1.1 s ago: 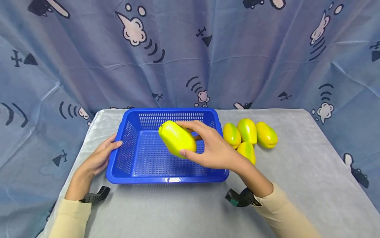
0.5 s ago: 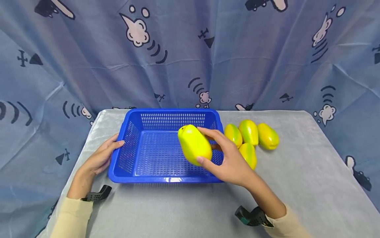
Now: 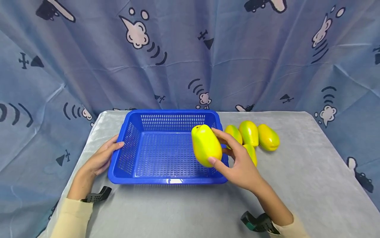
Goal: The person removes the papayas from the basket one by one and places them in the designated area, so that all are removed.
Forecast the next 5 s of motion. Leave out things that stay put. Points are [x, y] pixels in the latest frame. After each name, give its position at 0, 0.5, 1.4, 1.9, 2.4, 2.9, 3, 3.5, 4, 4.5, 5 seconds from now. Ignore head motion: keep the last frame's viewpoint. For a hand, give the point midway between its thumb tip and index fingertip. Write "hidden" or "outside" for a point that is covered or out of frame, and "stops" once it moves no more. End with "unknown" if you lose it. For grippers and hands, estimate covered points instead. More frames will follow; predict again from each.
yellow-green papaya: [207, 145] [225, 145] [249, 143] [263, 147] [269, 153] [270, 156] [269, 157] [268, 159] stops
right hand: [216, 144] [236, 144] [260, 144] [274, 146] [277, 150] [277, 152] [277, 152] [275, 155] [272, 157] [272, 157] [278, 152]

